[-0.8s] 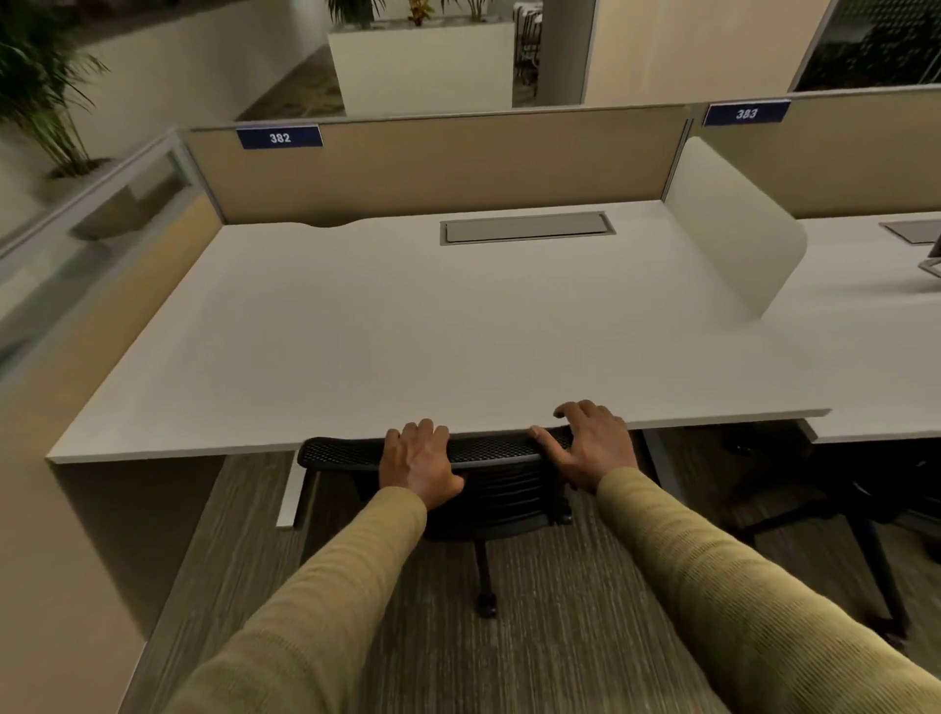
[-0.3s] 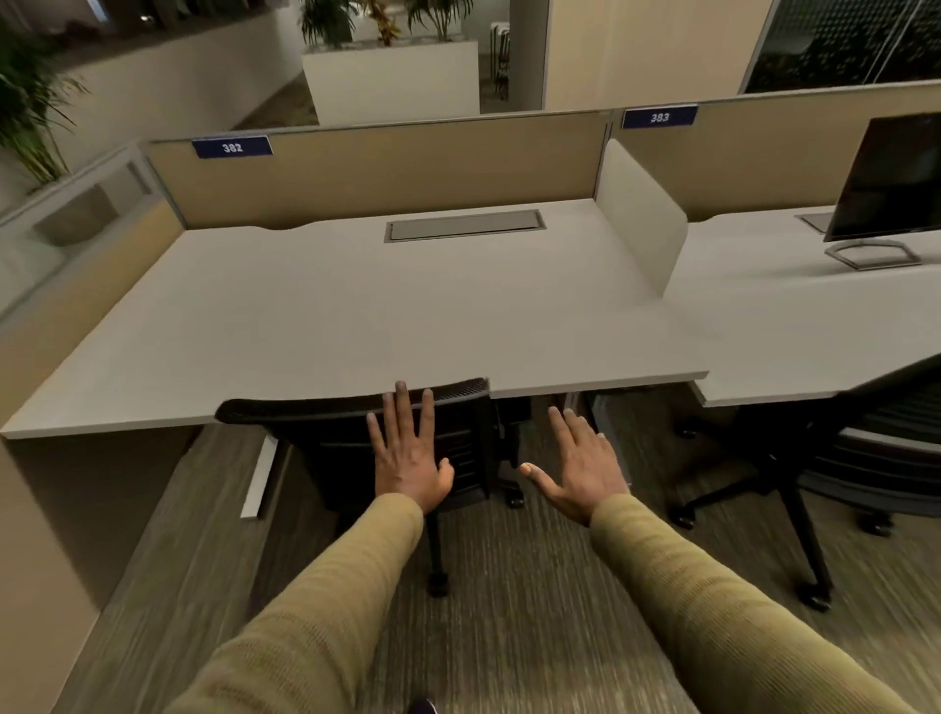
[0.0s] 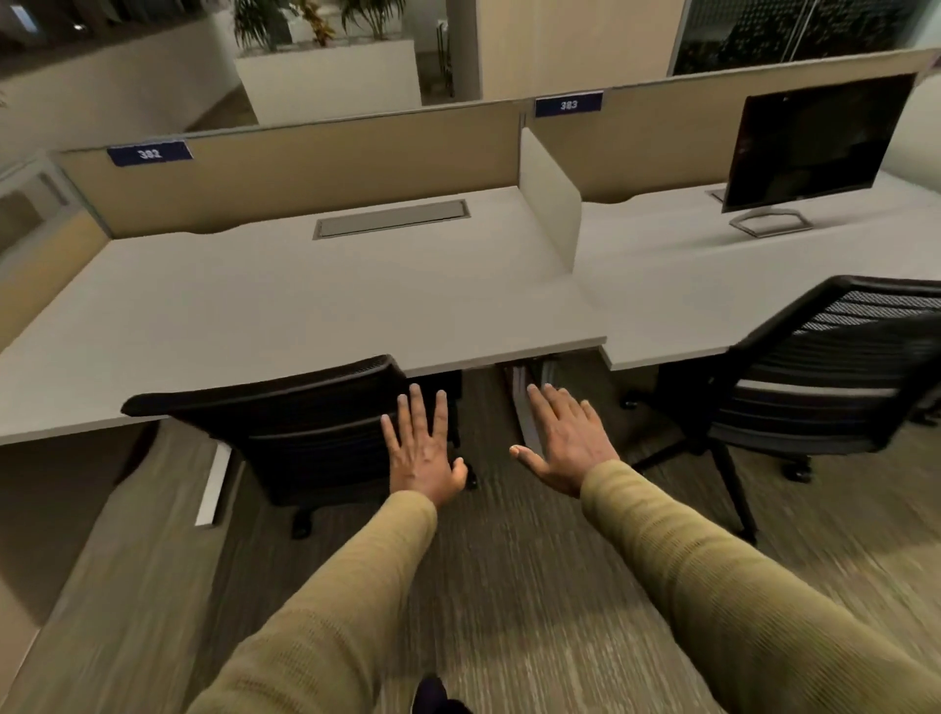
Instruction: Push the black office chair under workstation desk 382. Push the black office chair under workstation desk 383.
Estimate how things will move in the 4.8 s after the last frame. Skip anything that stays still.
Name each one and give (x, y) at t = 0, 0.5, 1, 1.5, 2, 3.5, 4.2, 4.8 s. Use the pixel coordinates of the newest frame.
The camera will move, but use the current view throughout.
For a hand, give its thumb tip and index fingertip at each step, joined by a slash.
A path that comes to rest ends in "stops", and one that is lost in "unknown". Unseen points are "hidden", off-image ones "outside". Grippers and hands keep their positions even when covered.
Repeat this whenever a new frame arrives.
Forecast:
black mesh office chair: (826, 368) (826, 368) (826, 368) (794, 382) (793, 387) (844, 382) (824, 365) (821, 372)
left hand: (471, 458)/(438, 391) (639, 437)/(619, 372) (800, 361)/(784, 301) (895, 315)/(859, 276) (909, 304)/(886, 288) outside outside outside
right hand: (518, 443)/(541, 383) (694, 414)/(712, 357) (877, 342)/(905, 285) outside outside outside outside outside

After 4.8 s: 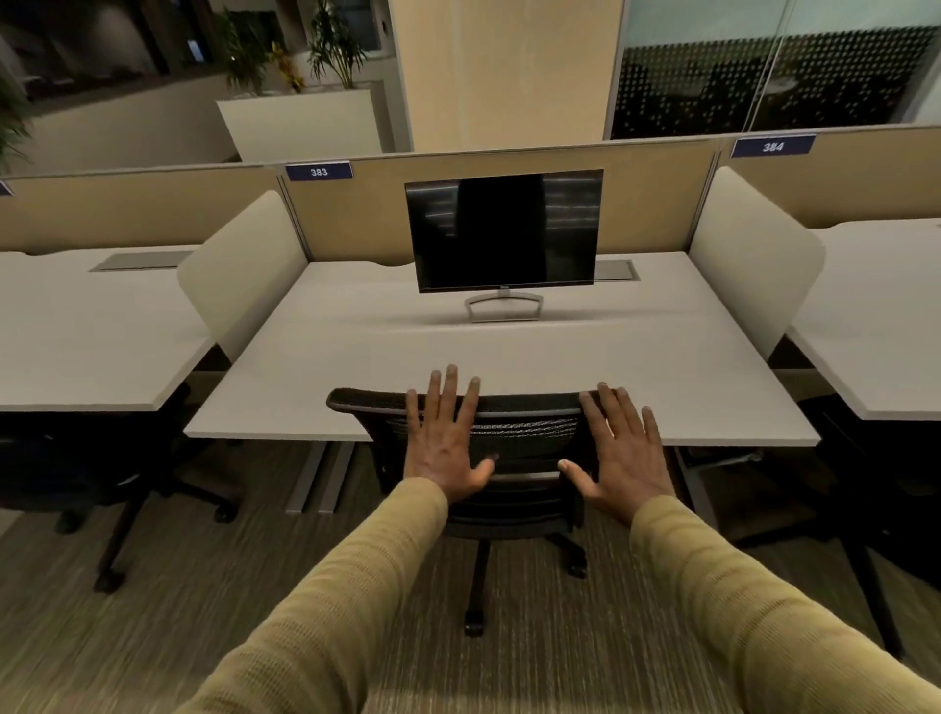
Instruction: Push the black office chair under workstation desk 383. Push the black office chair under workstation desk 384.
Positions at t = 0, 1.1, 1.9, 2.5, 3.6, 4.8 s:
black mesh office chair: (885, 474) (885, 474) (885, 474) outside outside outside
left hand: (502, 468)/(480, 384) outside/(917, 421) outside outside outside outside
right hand: (568, 468)/(594, 398) outside outside outside outside outside

